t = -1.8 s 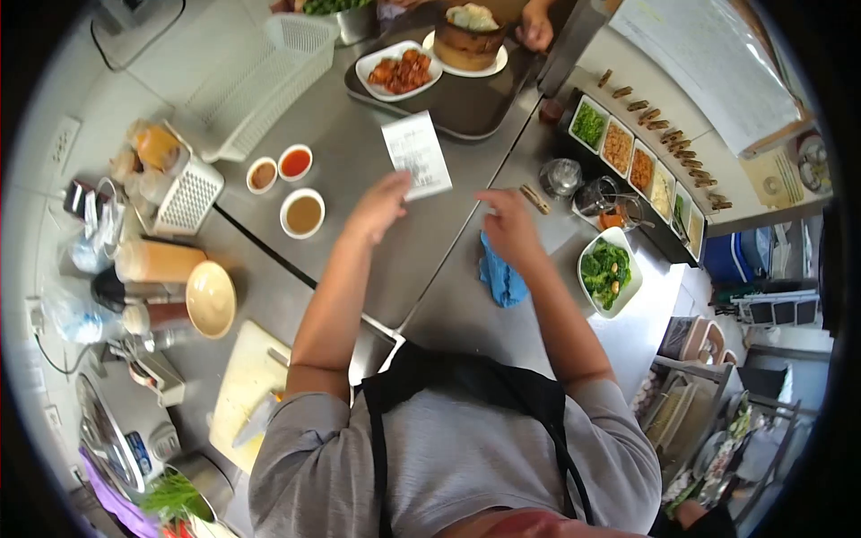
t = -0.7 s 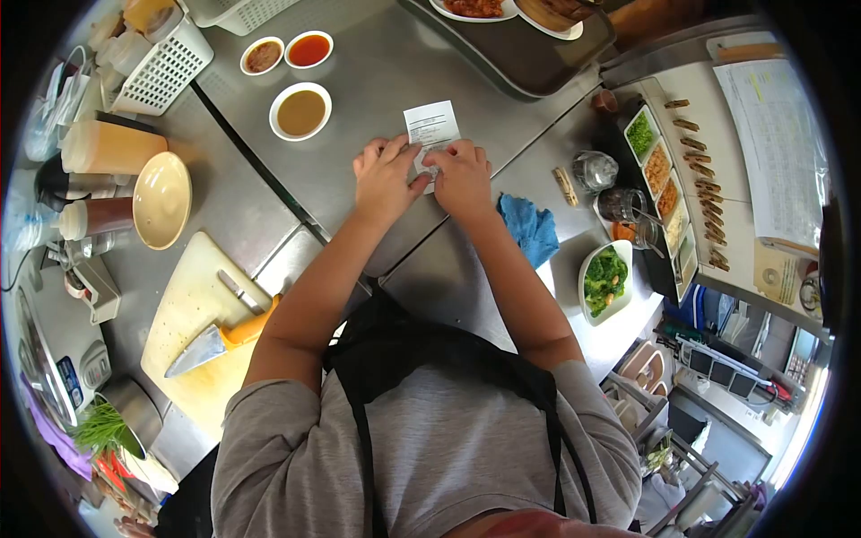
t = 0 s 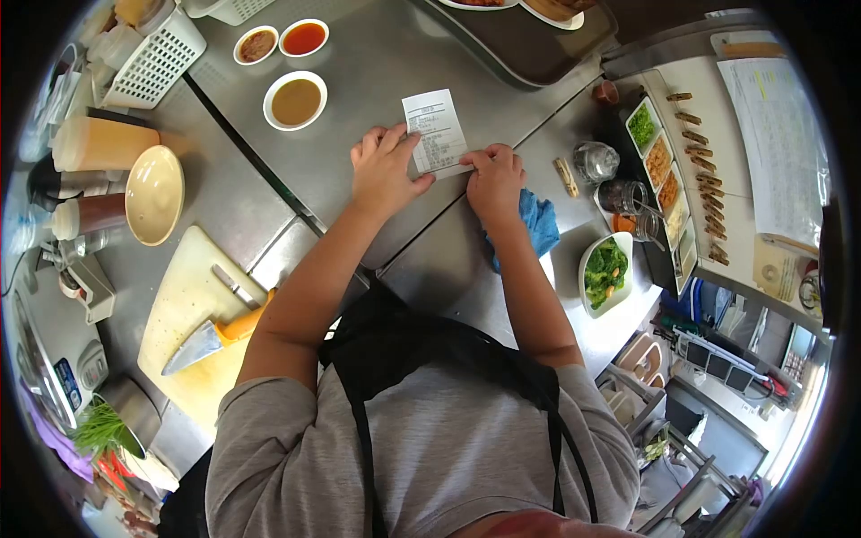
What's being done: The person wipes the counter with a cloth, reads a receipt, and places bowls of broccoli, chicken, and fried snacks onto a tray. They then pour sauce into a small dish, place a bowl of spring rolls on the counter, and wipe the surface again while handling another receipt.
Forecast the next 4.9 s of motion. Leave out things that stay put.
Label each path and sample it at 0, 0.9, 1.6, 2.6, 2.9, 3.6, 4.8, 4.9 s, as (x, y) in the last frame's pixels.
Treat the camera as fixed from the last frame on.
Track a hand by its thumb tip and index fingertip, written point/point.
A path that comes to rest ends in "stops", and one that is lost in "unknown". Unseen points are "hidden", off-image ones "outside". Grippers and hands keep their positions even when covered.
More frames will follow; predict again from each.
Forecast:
white bowl of fried snacks: hidden hidden hidden (630, 402) (630, 402) (630, 402) (574, 377) (573, 369)

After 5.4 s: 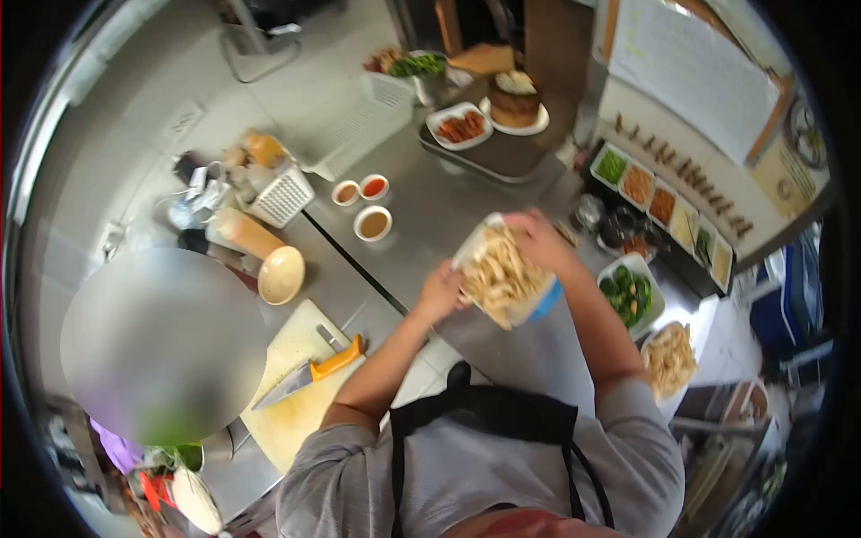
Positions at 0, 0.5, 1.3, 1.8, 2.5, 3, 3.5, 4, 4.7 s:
white bowl of fried snacks: (502, 273) (446, 205) (436, 188) (482, 158) (514, 148) stops
squeeze bottle of brown sauce: hidden (279, 165) (279, 165) (279, 165) (279, 165) (283, 151) (288, 132) (296, 106) (485, 189)
left hand: (459, 275)/(470, 271) (429, 222)/(438, 221) (422, 214)/(430, 212) (454, 169)/(461, 168) (476, 137)/(472, 147) (313, 96)/(293, 95) (289, 157)/(253, 154) (300, 99)/(278, 91) (444, 198)/(423, 181)
right hand: (517, 233)/(506, 221) (460, 186)/(464, 168) (438, 223)/(434, 213) (503, 236)/(509, 220) (499, 233)/(505, 222) (498, 235)/(503, 224) (497, 236)/(503, 224) (406, 182)/(417, 140) (471, 210)/(486, 179)

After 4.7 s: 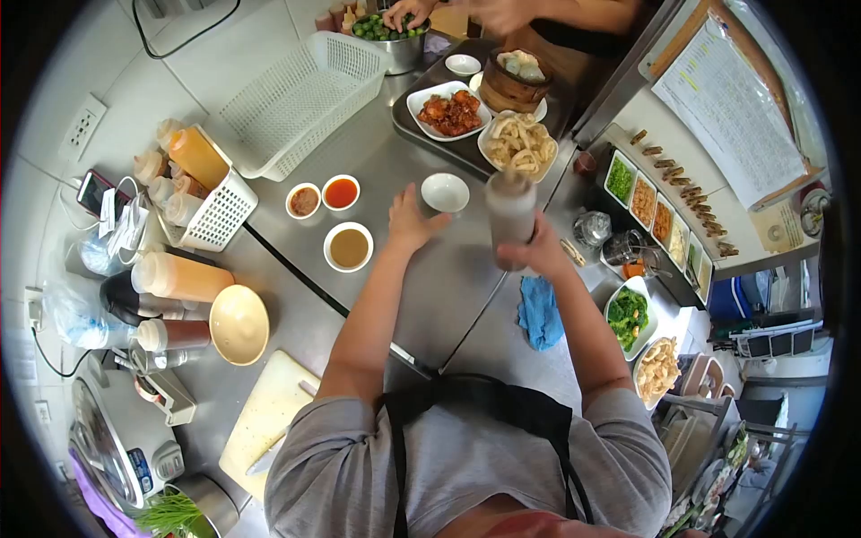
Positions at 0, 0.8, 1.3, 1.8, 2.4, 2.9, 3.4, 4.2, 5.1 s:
squeeze bottle of brown sauce: (511, 218) (487, 206) (488, 194) (491, 190) (436, 156) (186, 147) (211, 172) stops
white printed receipt: hidden hidden hidden hidden hidden hidden hidden (492, 212) (480, 242)
left hand: (444, 215)/(412, 188) (453, 215)/(419, 175) (457, 220)/(423, 173) (454, 218)/(420, 171) (450, 166)/(408, 124) (205, 141)/(161, 137) outside (472, 235)/(477, 228) (469, 276)/(470, 260)
right hand: (499, 250)/(512, 204) (508, 232)/(499, 187) (511, 199)/(503, 182) (515, 194)/(507, 181) (431, 203)/(453, 138) (495, 274)/(508, 225) (509, 293)/(515, 269) (523, 265)/(528, 250) (494, 270)/(489, 263)

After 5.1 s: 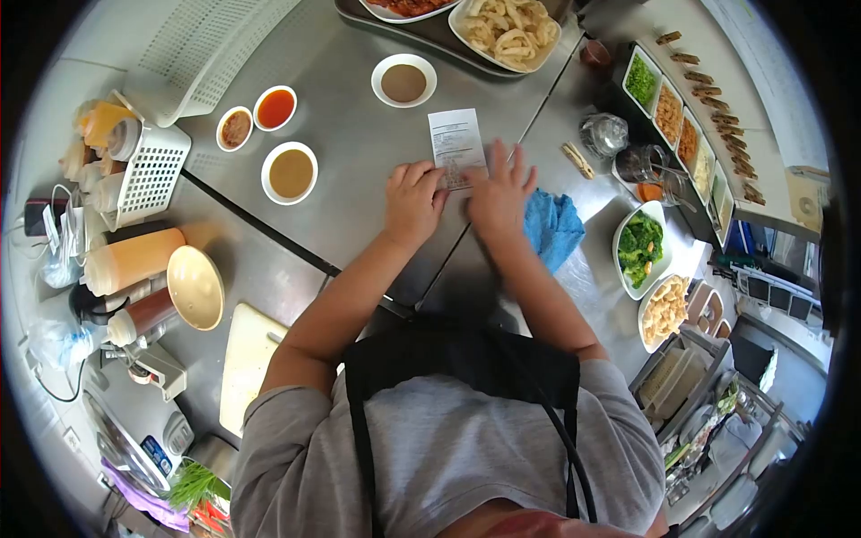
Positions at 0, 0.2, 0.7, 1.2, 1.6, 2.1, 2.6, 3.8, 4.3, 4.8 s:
blue cloth: (552, 227) (552, 227) (552, 227) (552, 227) (552, 227) (552, 227) (530, 214) (245, 341) (252, 327) (252, 327)
order slip with handwriting: hidden hidden hidden hidden hidden hidden hidden (240, 520) (231, 486) hidden
bunch of small white order slips: hidden hidden hidden hidden hidden hidden hidden (226, 532) (210, 488) (193, 481)
right hand: (477, 183)/(471, 174) (536, 181)/(534, 168) (539, 189)/(545, 170) (540, 189)/(547, 170) (536, 188)/(542, 168) (536, 192)/(542, 173) (541, 247)/(556, 217) (223, 408)/(209, 395) (230, 492)/(222, 484) unknown

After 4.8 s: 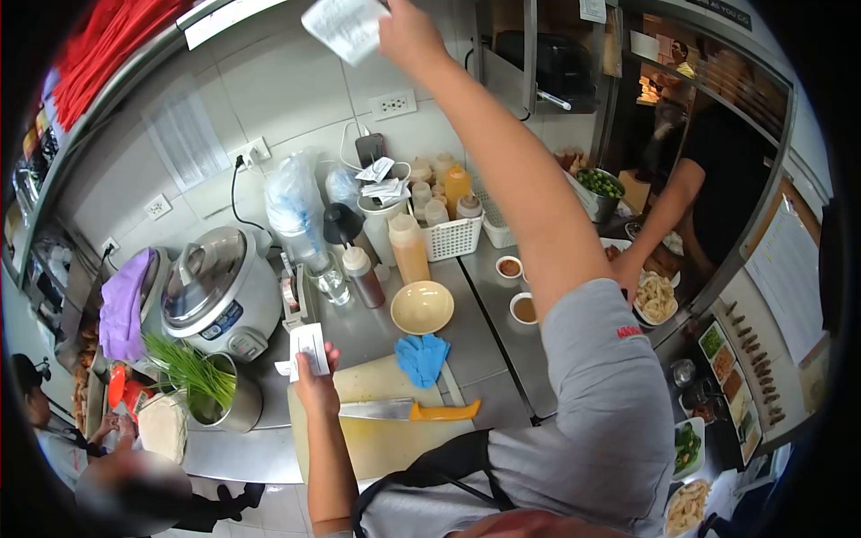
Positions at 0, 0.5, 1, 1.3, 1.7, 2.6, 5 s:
bunch of small white order slips: (305, 351) (278, 388) (288, 400) (279, 422) (259, 489) hidden hidden
left hand: (295, 353)/(309, 339) (274, 387)/(283, 376) (285, 401)/(296, 391) (290, 422)/(292, 410) (280, 500)/(272, 487) unknown
right hand: (382, 22)/outside (336, 6)/(340, 3) (325, 1)/outside (258, 139)/(263, 125) (217, 497)/(242, 489) outside unknown

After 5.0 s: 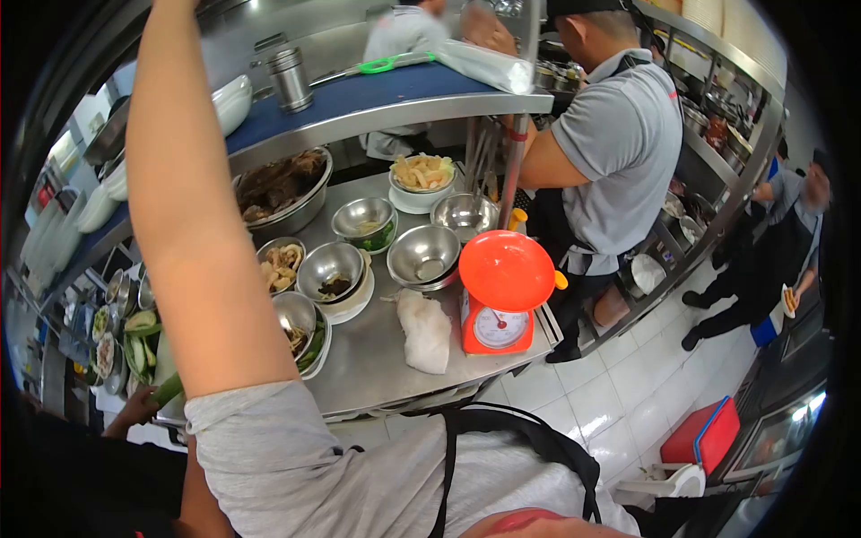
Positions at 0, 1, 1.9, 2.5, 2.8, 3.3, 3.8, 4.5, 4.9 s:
bunch of small white order slips: hidden (644, 467) (737, 267) (750, 321) (759, 293) (746, 208) (749, 156) (742, 88) hidden

